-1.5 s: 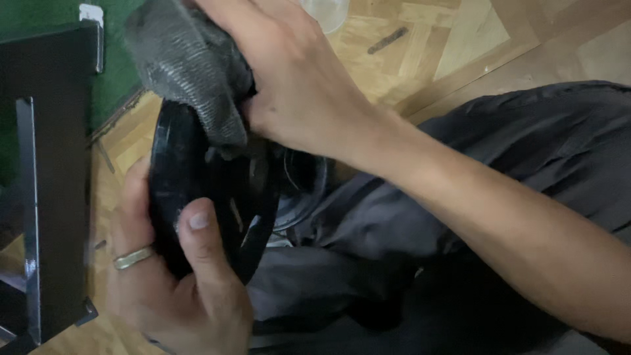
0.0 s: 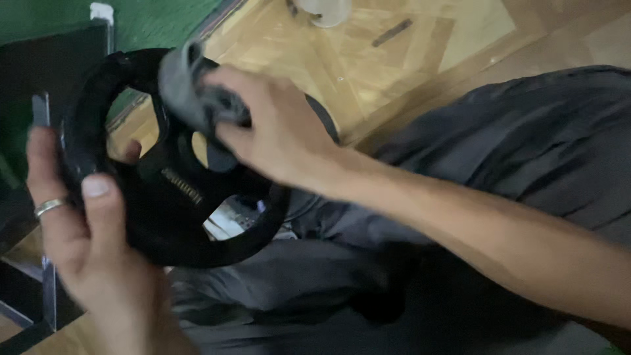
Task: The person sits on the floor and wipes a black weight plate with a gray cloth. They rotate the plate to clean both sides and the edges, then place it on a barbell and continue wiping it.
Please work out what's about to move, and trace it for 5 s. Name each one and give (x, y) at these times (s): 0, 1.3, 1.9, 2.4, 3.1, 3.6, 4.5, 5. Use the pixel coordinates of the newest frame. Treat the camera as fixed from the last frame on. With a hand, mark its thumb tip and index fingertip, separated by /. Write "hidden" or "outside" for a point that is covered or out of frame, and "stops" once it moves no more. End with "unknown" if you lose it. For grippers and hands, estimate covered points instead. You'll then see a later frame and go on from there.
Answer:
black weight plate: (182, 158) (178, 162) (178, 136) (181, 146) (191, 136) (203, 132) (192, 137) (178, 146)
gray cloth: (197, 94) (251, 136) (146, 218) (259, 120) (256, 115) (277, 104) (263, 100) (261, 120)
left hand: (97, 186)/(40, 144) (84, 175)/(77, 154) (76, 167)/(77, 148) (97, 142)/(89, 121) (137, 146)/(143, 125) (153, 154)/(149, 134) (125, 158)/(120, 141) (118, 168)/(108, 162)
right hand: (222, 133)/(203, 91) (262, 164)/(265, 133) (206, 285)/(181, 256) (277, 123)/(264, 113) (278, 150)/(278, 139) (280, 100)/(283, 106) (275, 128)/(282, 134) (271, 151)/(283, 143)

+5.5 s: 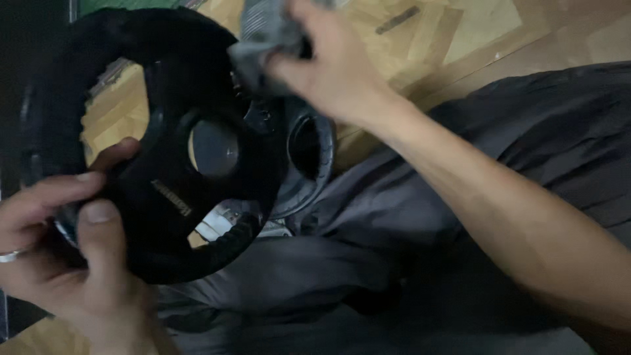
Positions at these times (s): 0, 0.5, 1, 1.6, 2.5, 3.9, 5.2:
black weight plate: (168, 146) (199, 158) (218, 191) (182, 176) (145, 140) (154, 198) (154, 225)
gray cloth: (268, 41) (273, 67) (266, 56) (259, 130) (92, 282) (188, 295) (227, 147)
left hand: (97, 202)/(86, 190) (158, 247)/(53, 178) (196, 264)/(100, 184) (22, 200)/(60, 146) (39, 243)/(26, 130) (50, 233)/(49, 178) (59, 242)/(69, 222)
right hand: (264, 60)/(259, 24) (269, 105)/(289, 92) (350, 31)/(241, 22) (299, 133)/(264, 148) (56, 274)/(33, 252) outside/(156, 330) (243, 150)/(222, 127)

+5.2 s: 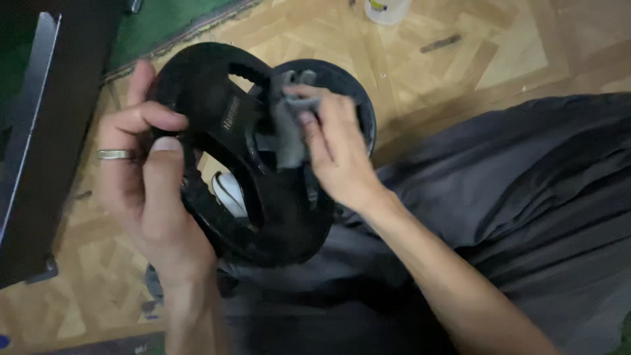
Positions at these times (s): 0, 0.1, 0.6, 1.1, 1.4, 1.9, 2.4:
black weight plate: (246, 156) (245, 157) (242, 182) (255, 147) (294, 132) (277, 129) (252, 140)
gray cloth: (293, 116) (316, 124) (252, 70) (330, 133) (326, 172) (320, 178) (315, 225)
left hand: (170, 150)/(183, 134) (177, 154)/(186, 135) (202, 159)/(194, 89) (211, 141)/(195, 70) (261, 108)/(243, 29) (219, 88)/(205, 23) (190, 113)/(176, 63)
right hand: (308, 121)/(291, 99) (326, 144)/(312, 121) (277, 89)/(248, 63) (338, 149)/(326, 137) (341, 186)/(323, 175) (322, 209)/(318, 187) (319, 247)/(328, 242)

